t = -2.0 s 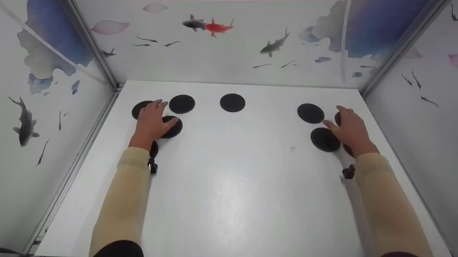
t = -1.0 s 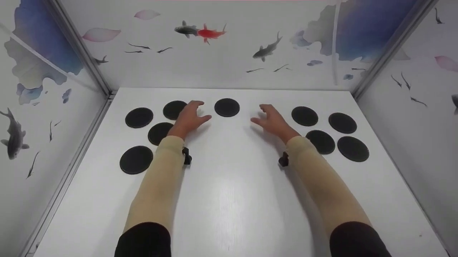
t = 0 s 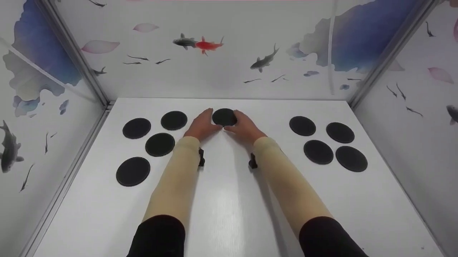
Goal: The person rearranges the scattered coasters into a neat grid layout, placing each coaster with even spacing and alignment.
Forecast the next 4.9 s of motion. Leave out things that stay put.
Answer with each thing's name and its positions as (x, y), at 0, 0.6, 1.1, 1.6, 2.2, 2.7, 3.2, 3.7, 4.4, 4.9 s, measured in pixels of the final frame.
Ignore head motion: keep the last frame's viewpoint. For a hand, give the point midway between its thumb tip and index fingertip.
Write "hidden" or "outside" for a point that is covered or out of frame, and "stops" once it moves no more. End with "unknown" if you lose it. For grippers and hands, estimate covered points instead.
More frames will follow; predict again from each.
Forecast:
round black coaster: (225, 117) (225, 117) (225, 117) (225, 117) (225, 116) (222, 119) (218, 123) (213, 129) (207, 134) (206, 135)
left hand: (220, 118) (222, 119) (224, 120) (225, 120) (224, 118) (220, 121) (216, 126) (210, 131) (205, 137) (204, 138)
right hand: (233, 120) (234, 120) (233, 120) (233, 121) (234, 119) (231, 122) (227, 127) (221, 132) unknown

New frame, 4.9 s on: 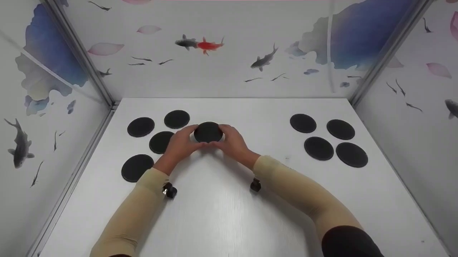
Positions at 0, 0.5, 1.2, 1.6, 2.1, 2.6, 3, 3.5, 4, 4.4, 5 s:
left hand: (206, 135) (206, 136) (208, 139) (209, 140) (208, 140) (208, 140) (211, 135) (223, 137) (249, 141) (276, 142) (307, 144)
right hand: (217, 136) (216, 137) (215, 140) (217, 140) (216, 141) (217, 139) (226, 136) (235, 137) (262, 141) (290, 143) (319, 146)

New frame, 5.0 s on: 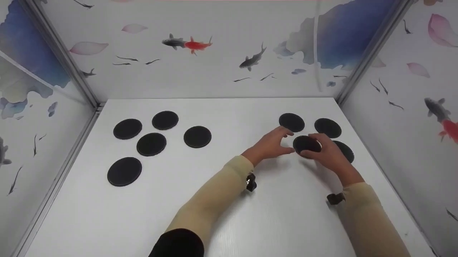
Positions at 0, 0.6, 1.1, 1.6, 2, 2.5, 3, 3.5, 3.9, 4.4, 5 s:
round black coaster: (307, 146) (307, 146) (308, 147) (310, 147) (310, 147) (309, 146) (302, 144) (293, 141) (283, 139) (271, 136) (253, 135)
left hand: (295, 143) (303, 143) (302, 149) (308, 151) (308, 151) (306, 149) (301, 147) (291, 143) (281, 141) (270, 139) (253, 136)
right hand: (307, 144) (316, 146) (315, 149) (314, 150) (313, 151) (313, 151) (309, 146) (299, 144) (290, 143) (278, 140) (261, 138)

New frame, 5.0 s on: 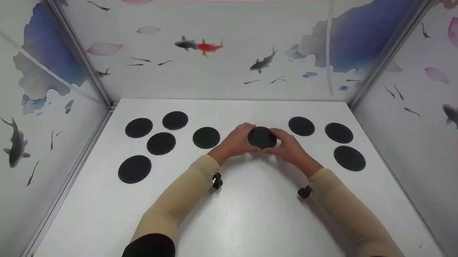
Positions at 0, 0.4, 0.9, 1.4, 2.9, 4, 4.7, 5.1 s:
round black coaster: (262, 138) (251, 136) (241, 136) (235, 134) stops
left hand: (261, 138) (250, 137) (241, 136) (234, 134) stops
right hand: (269, 141) (259, 139) (249, 138) (243, 136) (240, 139) stops

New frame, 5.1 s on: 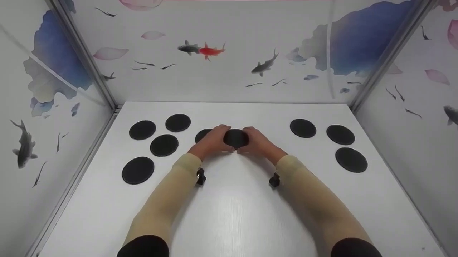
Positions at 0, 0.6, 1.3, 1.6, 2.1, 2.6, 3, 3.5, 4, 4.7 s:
left hand: (236, 139) (249, 139) (292, 145) (312, 149) (331, 154) (339, 158) (343, 161) (350, 163) stops
right hand: (243, 142) (261, 141) (313, 146) (332, 150) (350, 157) (357, 161) (354, 161) (353, 163) stops

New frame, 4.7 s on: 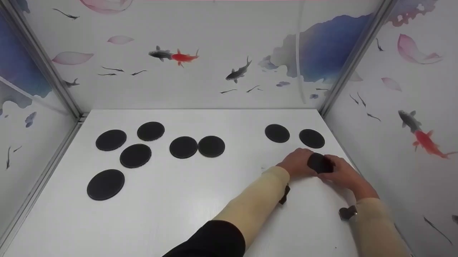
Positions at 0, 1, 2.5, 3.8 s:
round black coaster: (321, 163) (301, 153) (261, 142) (242, 142)
left hand: (319, 166) (299, 155) (260, 145) (241, 143)
right hand: (323, 166) (306, 155) (267, 145) (247, 143)

